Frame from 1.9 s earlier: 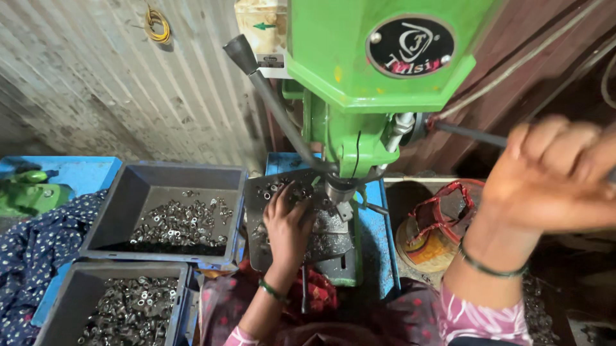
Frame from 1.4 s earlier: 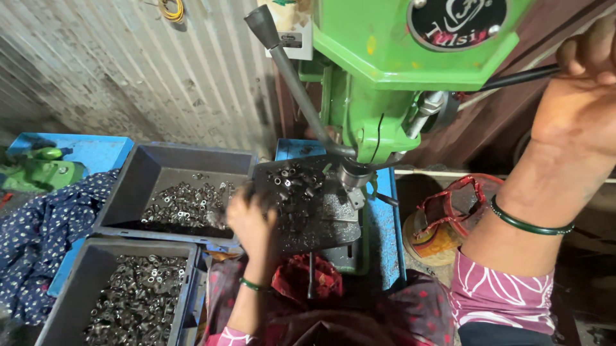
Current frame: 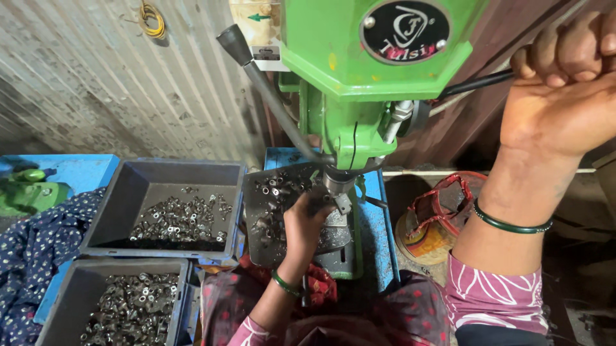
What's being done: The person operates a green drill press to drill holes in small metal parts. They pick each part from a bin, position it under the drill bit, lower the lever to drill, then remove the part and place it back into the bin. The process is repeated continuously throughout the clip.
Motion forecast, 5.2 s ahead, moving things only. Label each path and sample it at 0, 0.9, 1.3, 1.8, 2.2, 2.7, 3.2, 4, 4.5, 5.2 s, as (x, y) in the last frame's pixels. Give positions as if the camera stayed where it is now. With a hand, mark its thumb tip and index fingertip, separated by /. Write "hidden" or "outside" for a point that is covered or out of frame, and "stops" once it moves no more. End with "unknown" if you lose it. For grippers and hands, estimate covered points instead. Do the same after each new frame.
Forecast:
black drill press feed lever: (506, 75) (498, 160) (503, 149) (507, 55) (507, 56) (506, 107) (491, 164) (506, 97) (508, 84) (504, 89)
left hand: (332, 206)/(322, 192) (324, 208)/(318, 192) (302, 211)/(293, 201) (307, 202)/(303, 200) (314, 207)/(311, 199) (320, 214)/(315, 189) (317, 215)/(315, 187) (310, 207)/(307, 195) (303, 226)/(287, 212) (315, 211)/(308, 201)
right hand: outside/(592, 76) (614, 231)/(549, 217) outside/(564, 196) outside/(605, 53) outside/(602, 53) outside/(584, 139) (603, 235)/(543, 215) outside/(579, 123) outside/(562, 99) outside/(566, 112)

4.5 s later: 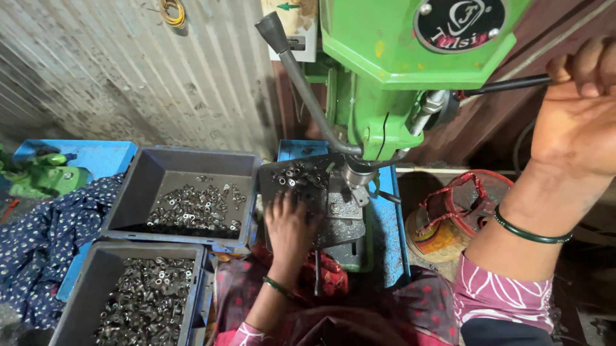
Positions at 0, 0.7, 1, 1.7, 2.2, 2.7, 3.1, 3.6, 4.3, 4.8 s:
black drill press feed lever: (541, 80) (536, 85) (536, 85) (512, 157) (515, 151) (526, 37) (527, 39) (530, 105) (507, 159) (539, 81)
small metal part: hidden (331, 193) (346, 198) (343, 193) (341, 188) (340, 191) (340, 193) (342, 190) (340, 187) hidden
left hand: (318, 217)/(303, 203) (331, 203)/(325, 193) (347, 198)/(334, 193) (339, 199)/(333, 190) (329, 197)/(329, 186) (325, 197)/(323, 197) (331, 199)/(326, 192) (341, 209)/(337, 189) (338, 207)/(335, 183) (327, 200)/(323, 188)
right hand: outside/(598, 97) outside/(601, 110) outside/(605, 110) outside/(564, 212) outside/(573, 203) outside outside outside/(609, 140) outside/(562, 216) outside/(613, 110)

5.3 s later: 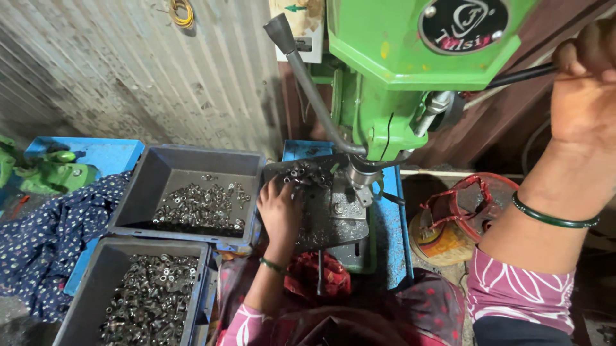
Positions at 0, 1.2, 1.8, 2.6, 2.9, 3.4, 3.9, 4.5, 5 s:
black drill press feed lever: (549, 69) (546, 72) (542, 70) (533, 130) (516, 156) (525, 146) (548, 58) (550, 57) (535, 134)
left hand: (299, 193)/(291, 182) (345, 199)/(338, 187) (347, 200)/(336, 191) (351, 204)/(342, 185) (344, 207)/(342, 181) (304, 189)/(294, 175) (331, 194)/(329, 189) (347, 198)/(340, 194) (341, 197)/(340, 187)
right hand: outside/(615, 98) outside outside outside/(598, 180) outside/(568, 211) outside/(585, 193) outside outside outside/(599, 190)

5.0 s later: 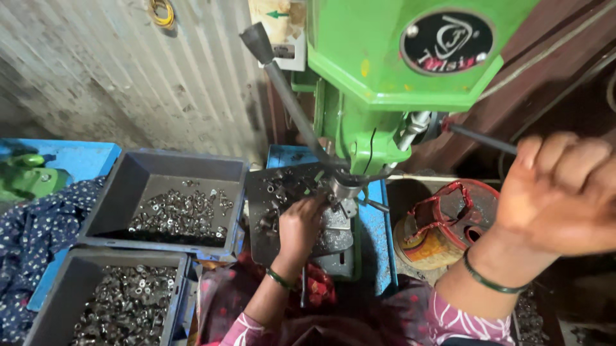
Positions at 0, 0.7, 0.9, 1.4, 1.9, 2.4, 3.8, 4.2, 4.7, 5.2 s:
black drill press feed lever: (513, 150) (512, 171) (517, 152) (526, 116) (536, 79) (539, 80) (533, 95) (530, 67) (528, 68) (504, 168)
left hand: (323, 207)/(323, 196) (327, 206)/(324, 195) (314, 203)/(315, 195) (265, 210)/(259, 199) (279, 194)/(274, 183) (321, 211)/(314, 203) (306, 192)/(291, 180) (314, 204)/(315, 201) (331, 209)/(328, 199) (325, 207)/(326, 197)
right hand: outside/(574, 207) (606, 237)/(569, 222) unknown

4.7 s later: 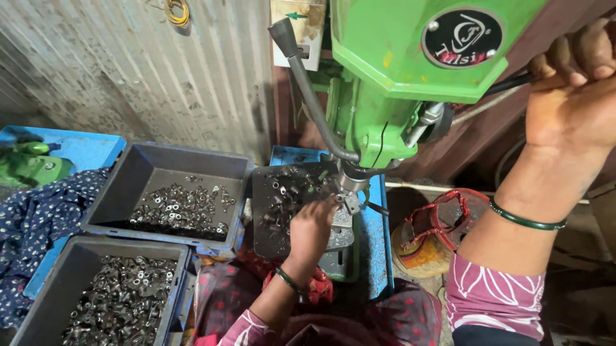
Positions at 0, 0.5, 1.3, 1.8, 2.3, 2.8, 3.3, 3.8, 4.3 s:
black drill press feed lever: (527, 78) (503, 170) (533, 80) (530, 81) (532, 82) (528, 82) (509, 159) (505, 172) (529, 81)
small metal part: (339, 199) (337, 196) (322, 195) hidden hidden hidden hidden hidden hidden
left hand: (335, 207)/(332, 197) (329, 205)/(330, 195) (305, 202)/(308, 194) (278, 187)/(267, 178) (300, 194)/(293, 185) (335, 208)/(327, 197) (332, 209)/(327, 187) (314, 209)/(316, 187) (325, 192)/(324, 197)
right hand: outside/(602, 86) (607, 246)/(555, 224) outside/(579, 104) (615, 66)/(580, 97) (611, 58)/(588, 97) (610, 50)/(593, 94) (612, 211)/(559, 206) (609, 250)/(547, 226) outside/(603, 91)

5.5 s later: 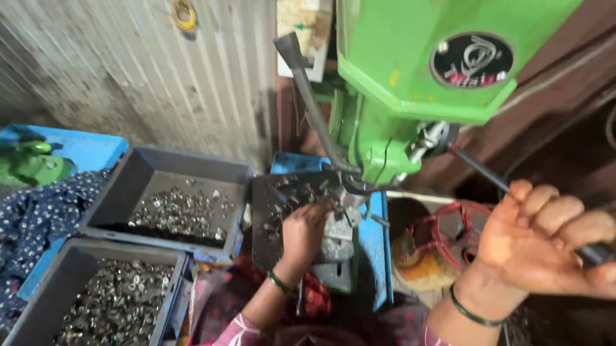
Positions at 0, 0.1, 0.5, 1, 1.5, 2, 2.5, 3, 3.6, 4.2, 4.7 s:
black drill press feed lever: (508, 189) (508, 188) (515, 178) (535, 124) (533, 125) (534, 126) (531, 128) (515, 178) (510, 190) (537, 109) (542, 111)
left hand: (329, 214)/(329, 204) (329, 213)/(329, 203) (332, 213)/(330, 203) (234, 207)/(220, 190) (301, 200)/(294, 189) (331, 211)/(321, 201) (332, 221)/(323, 213) (333, 214)/(326, 209) (332, 214)/(323, 210) (322, 206)/(316, 206) (328, 220)/(326, 210)
right hand: outside/(556, 245) outside/(555, 244) outside/(568, 227) outside/(582, 147) outside/(598, 152) outside/(598, 155) outside/(596, 155) outside/(574, 227) outside/(553, 247) outside outside/(602, 134)

